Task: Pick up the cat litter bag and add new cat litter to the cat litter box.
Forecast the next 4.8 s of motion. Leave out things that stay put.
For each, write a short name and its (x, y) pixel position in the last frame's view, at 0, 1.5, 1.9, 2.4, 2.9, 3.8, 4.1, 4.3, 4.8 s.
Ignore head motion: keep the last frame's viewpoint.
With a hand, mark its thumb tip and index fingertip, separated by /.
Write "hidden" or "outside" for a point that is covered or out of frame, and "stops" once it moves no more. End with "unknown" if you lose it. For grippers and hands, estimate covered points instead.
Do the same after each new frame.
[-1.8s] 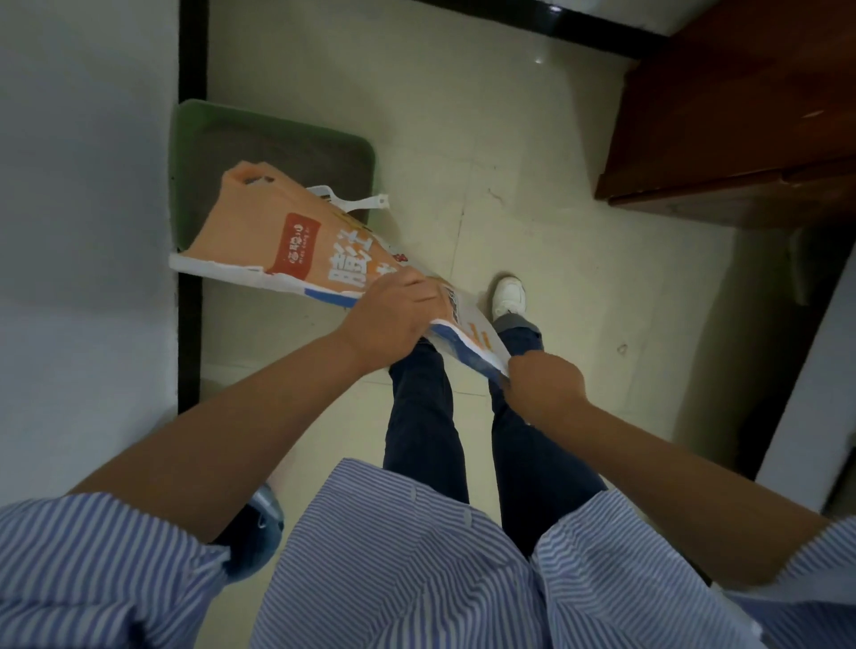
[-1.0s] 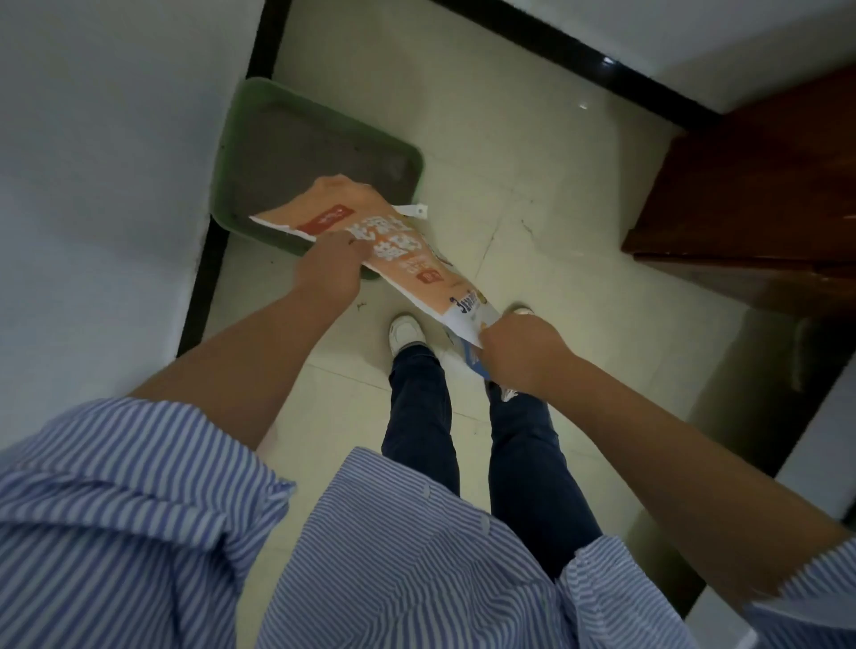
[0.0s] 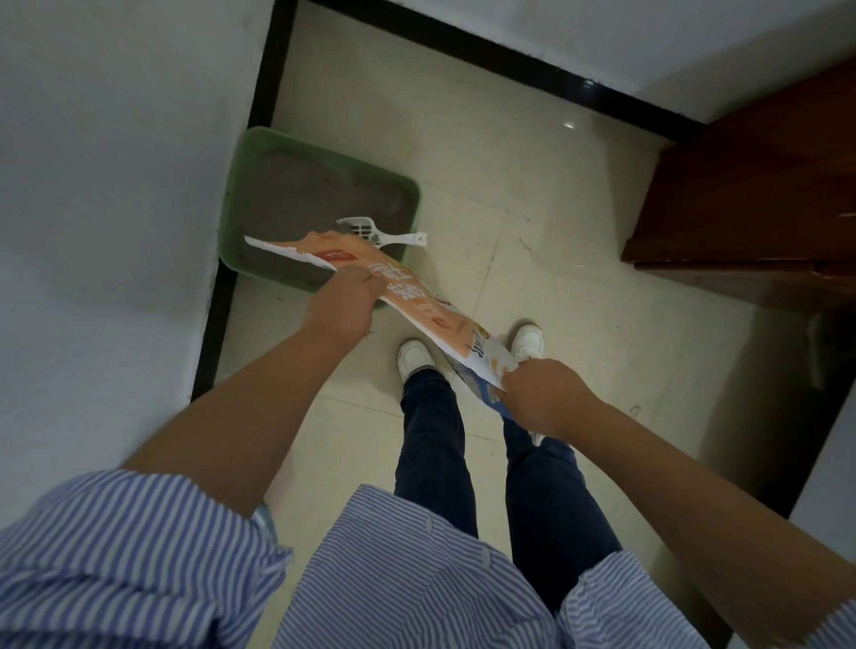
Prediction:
orange and blue cat litter bag: (405, 297) (432, 304) (425, 264) (356, 251) (321, 283) (398, 303) (427, 316) (435, 324) (412, 271)
left hand: (364, 295)/(378, 267) (397, 278)/(405, 265) (379, 248)/(395, 227) (297, 236)/(314, 224) (276, 269)/(283, 256) (328, 275)/(342, 250) (344, 245)/(360, 230) (399, 281)/(408, 270) (374, 282)/(370, 243)
right hand: (506, 384)/(506, 382) (502, 393)/(513, 397) (493, 358)/(502, 366) unknown

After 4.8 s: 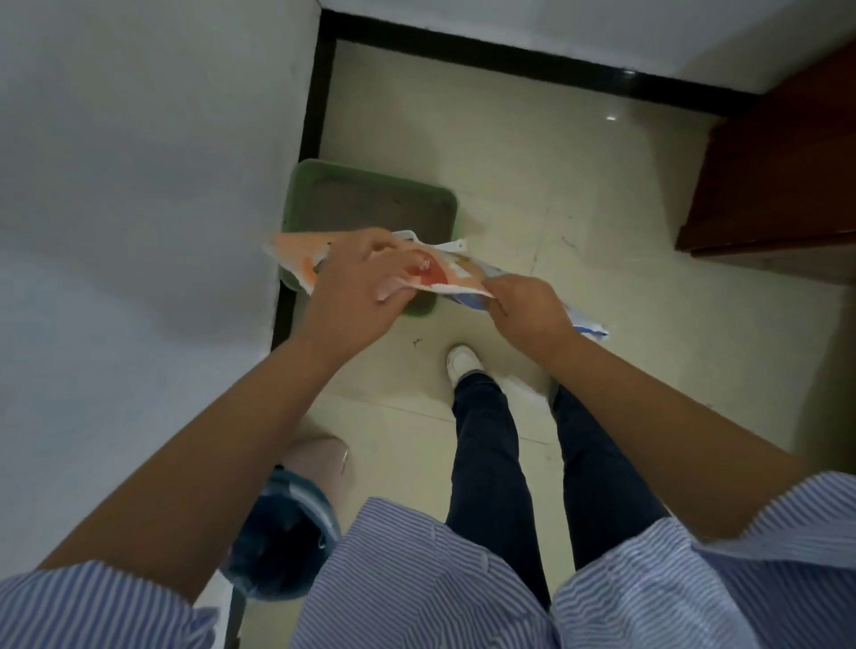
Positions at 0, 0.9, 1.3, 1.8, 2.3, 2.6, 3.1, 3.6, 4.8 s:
orange and blue cat litter bag: (448, 274) (518, 332) (463, 379) outside outside outside outside outside outside
left hand: (413, 286)/(407, 252) (474, 347)/(473, 343) (467, 422)/(467, 400) outside outside outside outside outside outside
right hand: (478, 285)/(478, 279) (600, 336)/(604, 330) (568, 365)/(569, 366) (509, 628)/(521, 619) outside outside outside outside outside

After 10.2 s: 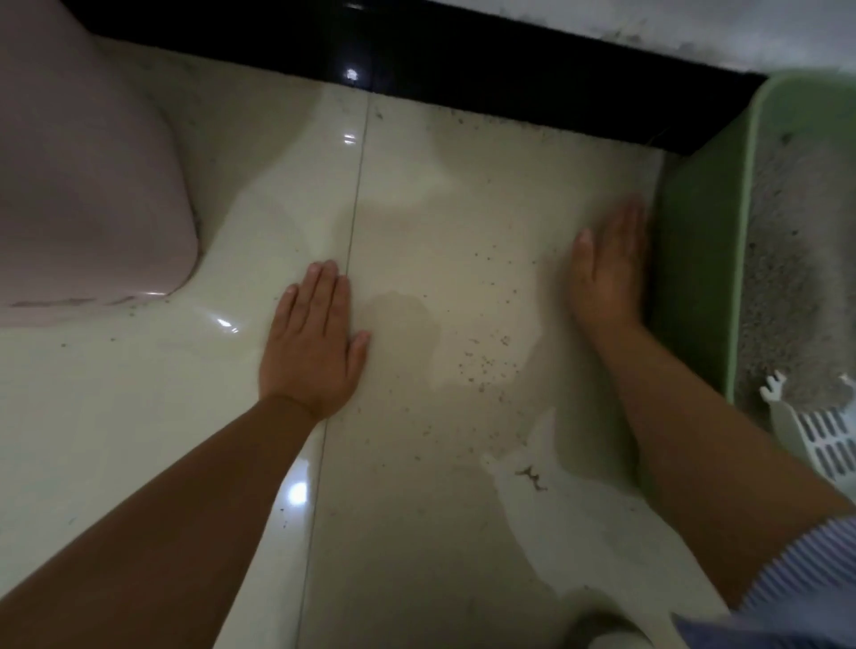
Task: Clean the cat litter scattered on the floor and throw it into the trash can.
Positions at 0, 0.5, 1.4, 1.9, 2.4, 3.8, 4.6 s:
small heap of gray litter granules: (488, 364) (483, 359) (460, 364) (474, 376) (500, 451) hidden (426, 473)
left hand: (357, 328)/(327, 284) (358, 327)/(327, 286) (358, 325)/(328, 280) (370, 330)/(340, 272) (496, 411)/(487, 331) (505, 434)/(502, 379) (362, 469)/(313, 416)
right hand: (581, 224)/(623, 191) (461, 281)/(483, 237) (421, 289)/(444, 245) (501, 380)/(517, 348) (571, 479)/(587, 423) (546, 488)/(554, 423) (442, 486)/(445, 420)

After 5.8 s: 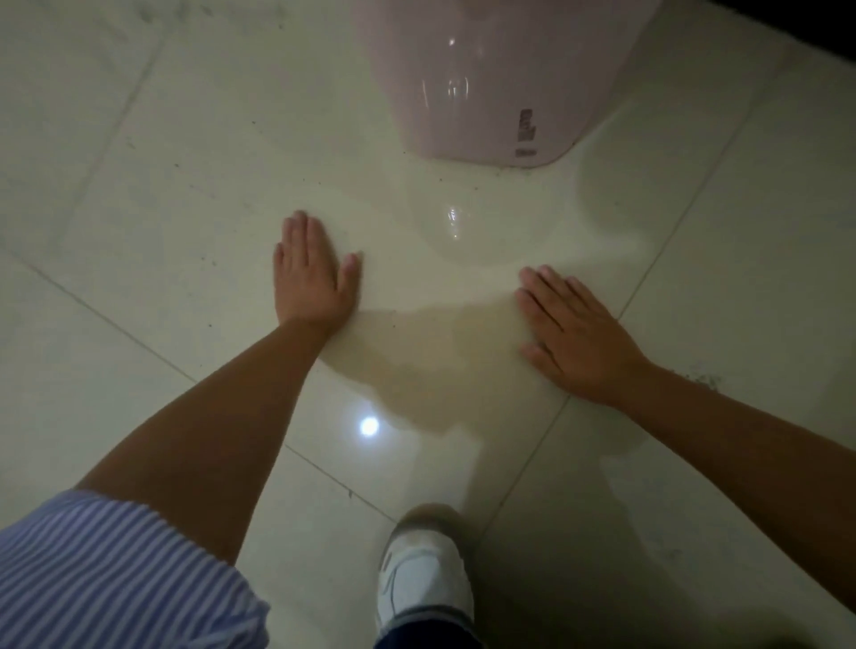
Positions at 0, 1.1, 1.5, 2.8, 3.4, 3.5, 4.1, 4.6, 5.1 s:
small heap of gray litter granules: (698, 380) (702, 388) (708, 403) (708, 403) (710, 409) (679, 396) (729, 424) (724, 419) (719, 414)
left hand: (352, 250)/(306, 221) (628, 378)/(616, 309) (643, 322)/(606, 253) (718, 346)/(671, 293) (688, 334)/(640, 280) (688, 339)/(636, 284) (760, 422)/(709, 361) (621, 370)/(568, 317) (678, 420)/(694, 356)
right hand: (518, 323)/(525, 288) (724, 368)/(731, 316) (813, 435)/(833, 388) outside (732, 351)/(726, 324) (699, 387)/(685, 355) (784, 426)/(795, 400) (657, 375)/(672, 338) (772, 454)/(782, 417)

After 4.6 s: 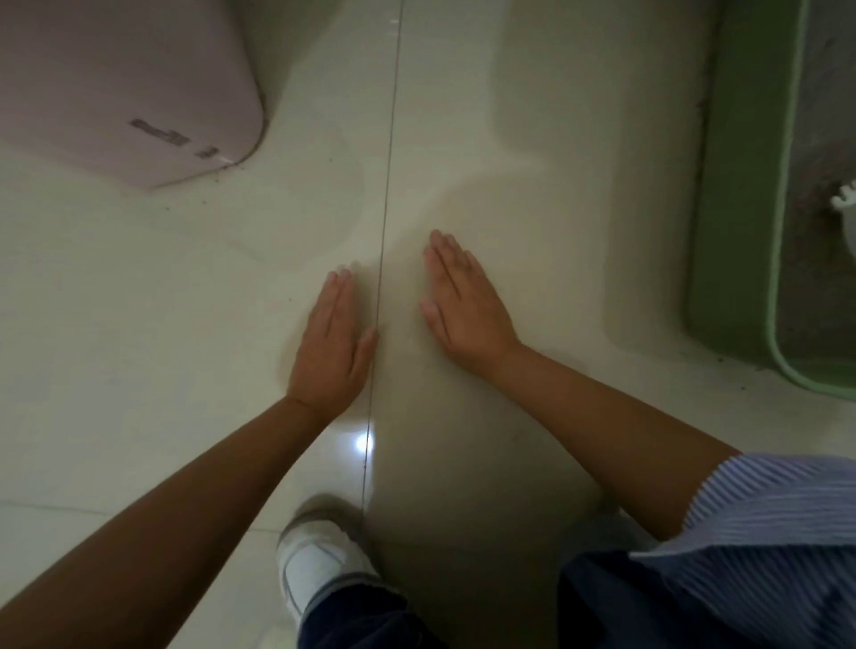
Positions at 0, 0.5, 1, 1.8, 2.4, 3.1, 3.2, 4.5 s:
small heap of gray litter granules: (489, 304) (477, 303) (471, 306) (459, 313) (445, 312) (451, 321) (451, 321) (464, 309)
left hand: (375, 306)/(339, 278) (464, 322)/(455, 261) (461, 293)/(466, 283) (394, 340)/(399, 347) (394, 330)/(429, 339) (354, 299)/(405, 298) (369, 298)/(419, 299) (338, 305)/(392, 317)
right hand: (423, 293)/(436, 254) (546, 313)/(557, 276) (547, 311)/(555, 275) (459, 322)/(463, 298) (479, 312)/(478, 317) (487, 268)/(474, 260) (451, 293)/(442, 287) (526, 350)/(500, 336)

